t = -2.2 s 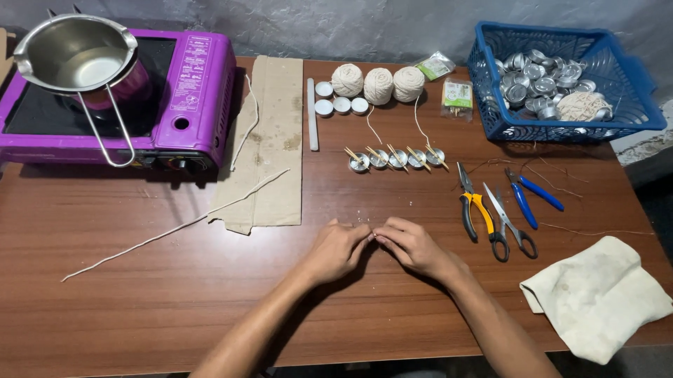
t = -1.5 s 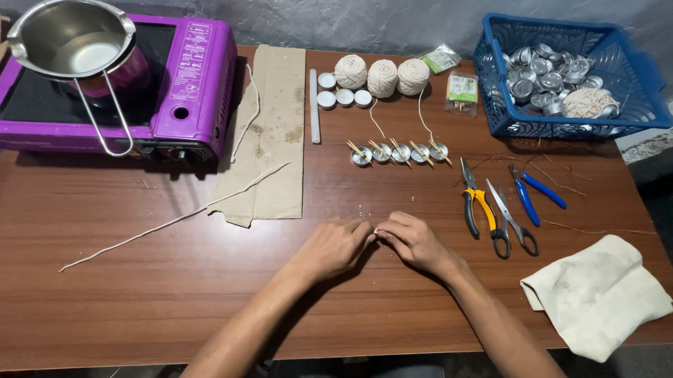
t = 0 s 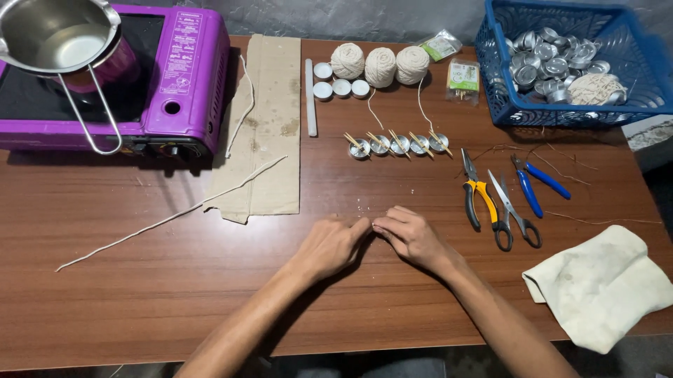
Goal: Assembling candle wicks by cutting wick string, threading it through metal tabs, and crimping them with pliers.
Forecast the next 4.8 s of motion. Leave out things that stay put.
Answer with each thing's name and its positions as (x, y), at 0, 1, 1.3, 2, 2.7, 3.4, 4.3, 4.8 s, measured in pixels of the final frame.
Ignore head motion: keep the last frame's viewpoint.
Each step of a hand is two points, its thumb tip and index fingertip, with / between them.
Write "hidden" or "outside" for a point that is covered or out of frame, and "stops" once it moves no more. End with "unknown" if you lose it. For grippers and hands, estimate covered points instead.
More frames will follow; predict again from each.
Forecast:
pair of wooden toothpicks: (371, 225) (382, 226) (384, 226) (383, 226) (382, 224) (382, 226) (369, 209) (366, 206)
left hand: (361, 235)/(365, 236) (368, 238)/(366, 237) (369, 241)/(367, 240) (371, 242)/(365, 242) (376, 234)/(366, 237) (368, 240)/(365, 239) (360, 221)/(356, 227) (357, 221)/(356, 227)
right hand: (376, 228)/(373, 229) (426, 196)/(425, 187) (506, 158)/(502, 149) (483, 159)/(482, 150) (506, 156)/(494, 143) (530, 149)/(530, 138) (434, 181)/(416, 176) (419, 194)/(400, 191)

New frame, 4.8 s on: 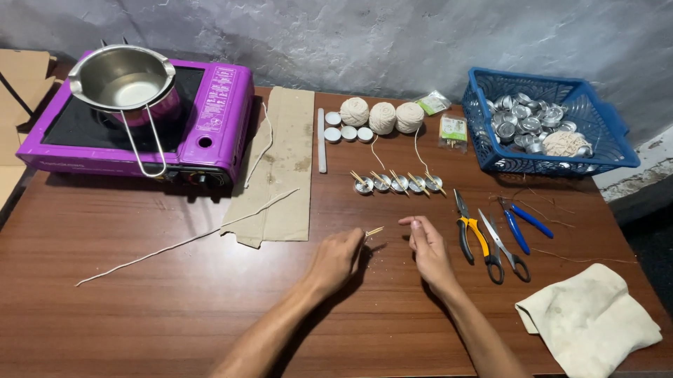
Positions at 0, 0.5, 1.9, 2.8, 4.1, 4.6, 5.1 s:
pair of wooden toothpicks: (371, 232) (374, 236) (381, 244) (377, 242) (382, 248) stops
thin copper wire: hidden (385, 267) (395, 268) (394, 278) hidden hidden hidden
left hand: (363, 246)/(362, 251) (365, 250)/(364, 252) (374, 256)/(368, 260) (366, 252)/(365, 251) (373, 260)/(369, 257) stops
right hand: (418, 224)/(400, 222) (393, 243)/(391, 229) (386, 250)/(379, 234) (383, 250)/(381, 234) (382, 253)/(380, 246) stops

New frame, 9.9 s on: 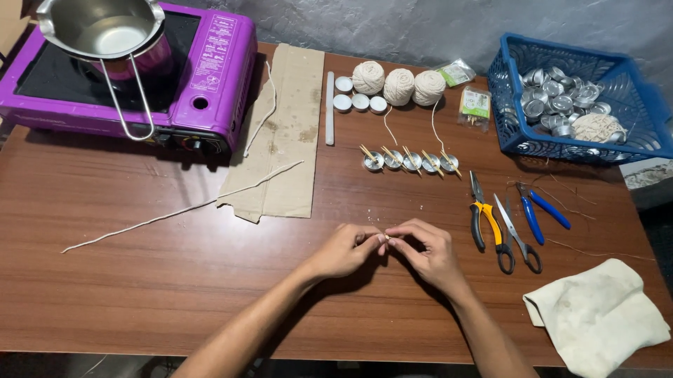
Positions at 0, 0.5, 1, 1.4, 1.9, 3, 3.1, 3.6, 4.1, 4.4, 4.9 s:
right hand: (390, 238)/(386, 232) (390, 239)/(386, 233) (390, 238)/(386, 234) (392, 240)/(385, 234) (390, 235)/(388, 229) (389, 237)/(392, 238) (392, 236)/(396, 235) (394, 238)/(401, 245) (394, 241)/(404, 257) (393, 236)/(400, 248) (392, 230)/(384, 248)

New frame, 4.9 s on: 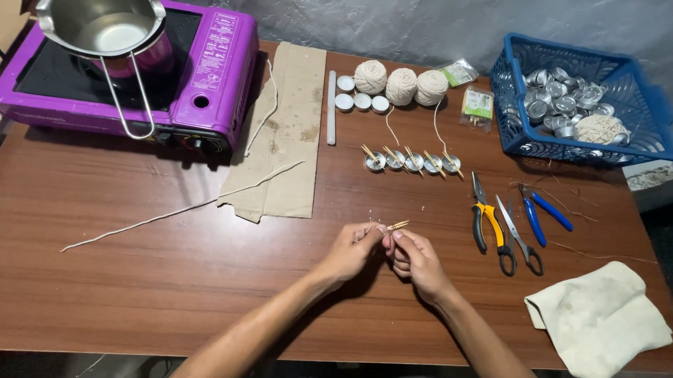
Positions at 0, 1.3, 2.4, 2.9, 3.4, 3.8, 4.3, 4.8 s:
blue-handled flush cutters: (541, 210) (541, 210) (547, 226) (447, 270) (420, 269) (412, 273) (404, 270) (398, 268)
pair of wooden toothpicks: (393, 227) (386, 230) (384, 230) (382, 229) (383, 228) (384, 230) (380, 226) (380, 223)
thin copper wire: (388, 249) (404, 261) (402, 259) (401, 254) (391, 261) (391, 264) (388, 269) (387, 289)
left hand: (388, 227)/(391, 247) (377, 234)/(376, 250) (376, 230)/(367, 248) (375, 229)/(363, 246) (375, 228)/(367, 247) (376, 228)/(366, 246) (374, 226)/(372, 244) (373, 224)/(370, 241)
right hand: (395, 231)/(387, 249) (529, 242)/(536, 239) (559, 230)/(545, 238) (436, 270)/(460, 274) (407, 268)/(428, 261) (405, 266)/(428, 262) (398, 261)/(417, 265) (395, 259)/(413, 264)

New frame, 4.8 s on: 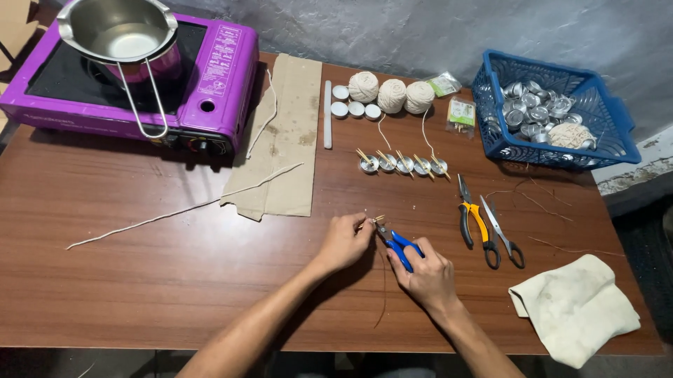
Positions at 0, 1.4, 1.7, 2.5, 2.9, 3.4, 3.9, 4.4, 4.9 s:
blue-handled flush cutters: (399, 245) (466, 234) stops
pair of wooden toothpicks: (375, 219) (378, 218) (380, 222) (382, 226) (384, 230) stops
left hand: (370, 220)/(367, 236) (370, 219)/(364, 237) (371, 226)/(371, 240) (379, 225)/(377, 241) (382, 228)/(378, 245) (381, 232)/(379, 249) (382, 235)/(374, 251) stops
right hand: (391, 252)/(407, 257) (434, 253)/(432, 253) (516, 189)/(518, 185) (393, 229)/(391, 225) (387, 232)/(388, 230) (389, 236)/(392, 233) (389, 238)/(396, 240) (389, 235)/(392, 230) (389, 233)/(392, 231)

